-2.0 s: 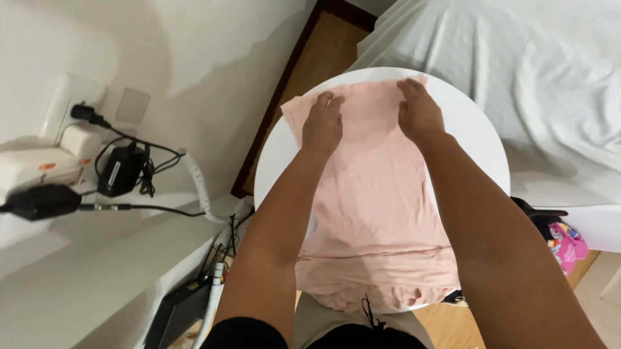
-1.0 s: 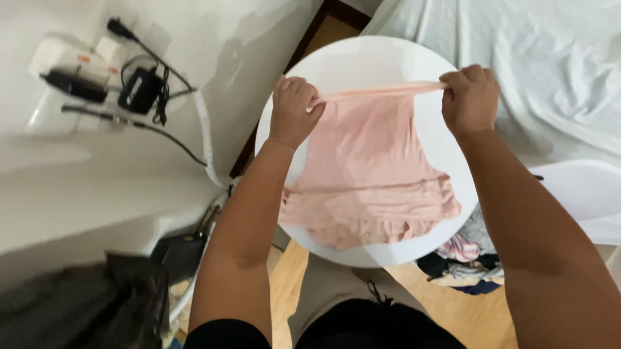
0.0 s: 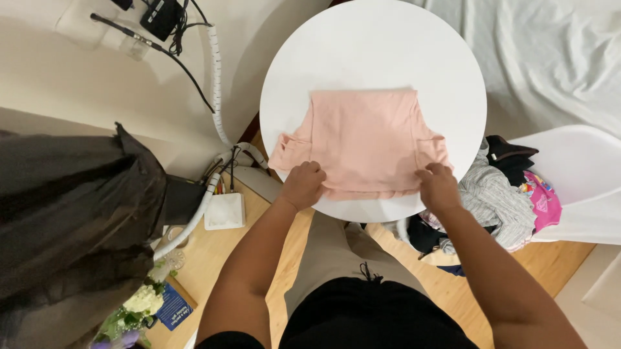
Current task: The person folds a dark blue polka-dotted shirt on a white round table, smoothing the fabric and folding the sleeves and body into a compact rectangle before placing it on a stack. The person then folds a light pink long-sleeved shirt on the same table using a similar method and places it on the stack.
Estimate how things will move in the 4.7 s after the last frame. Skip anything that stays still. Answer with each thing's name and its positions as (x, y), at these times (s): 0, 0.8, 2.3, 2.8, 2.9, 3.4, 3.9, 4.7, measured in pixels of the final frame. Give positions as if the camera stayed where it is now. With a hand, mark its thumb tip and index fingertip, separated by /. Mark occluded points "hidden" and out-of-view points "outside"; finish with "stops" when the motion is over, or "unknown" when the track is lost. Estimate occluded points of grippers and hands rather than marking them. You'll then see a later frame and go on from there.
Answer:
light pink shirt: (363, 143) (369, 93) (361, 96) (362, 86) (363, 87) (364, 107) (354, 92) (349, 103)
left hand: (323, 187)/(322, 181) (334, 118)/(328, 113) (364, 176)/(369, 170) (368, 135)/(353, 128) (368, 140)/(354, 129) (354, 152)/(349, 151) (351, 38)/(351, 32) (346, 59)/(347, 53)
right hand: (425, 179)/(416, 173) (383, 101)/(396, 80) (393, 176)/(391, 167) (403, 127)/(407, 122) (402, 125)/(409, 119) (388, 146)/(391, 140) (385, 34)/(376, 21) (394, 64)/(385, 53)

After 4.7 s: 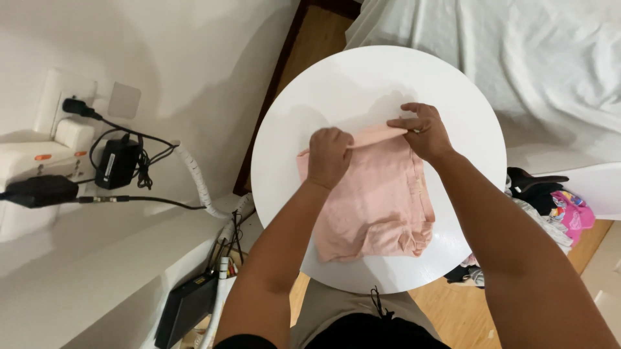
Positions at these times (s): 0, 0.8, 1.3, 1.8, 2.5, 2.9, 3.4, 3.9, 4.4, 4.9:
light pink shirt: (369, 194) (394, 170) (392, 146) (382, 155) (384, 168) (384, 170) (391, 172) (381, 170) (382, 173) (382, 204)
left hand: (349, 146)/(350, 143) (373, 166)/(367, 158) (366, 192)/(348, 164) (337, 216)/(340, 203) (317, 180)/(315, 173) (352, 184)/(348, 170) (340, 166)/(339, 161) (356, 174)/(344, 153) (372, 194)/(351, 163) (371, 224)/(351, 193)
right hand: (403, 130)/(389, 122) (407, 155)/(395, 134) (416, 179)/(414, 152) (440, 206)/(434, 191) (452, 165)/(450, 158) (422, 166)/(431, 151) (446, 143)/(446, 140) (407, 159)/(412, 141) (414, 163)/(420, 139) (414, 201)/(421, 178)

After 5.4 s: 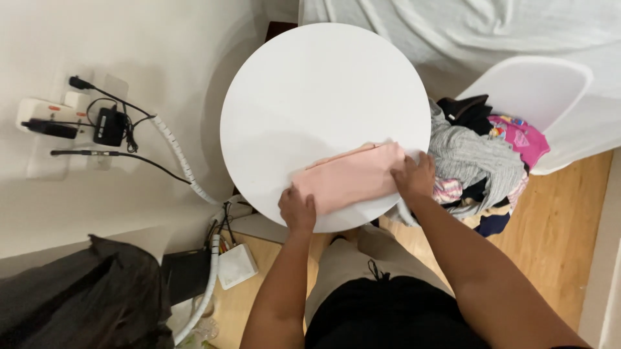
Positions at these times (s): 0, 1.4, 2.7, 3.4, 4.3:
light pink shirt: (349, 178) outside outside outside outside
left hand: (310, 194)/(291, 184) (549, 215)/(574, 198) outside outside outside
right hand: (394, 172)/(413, 154) outside outside outside outside

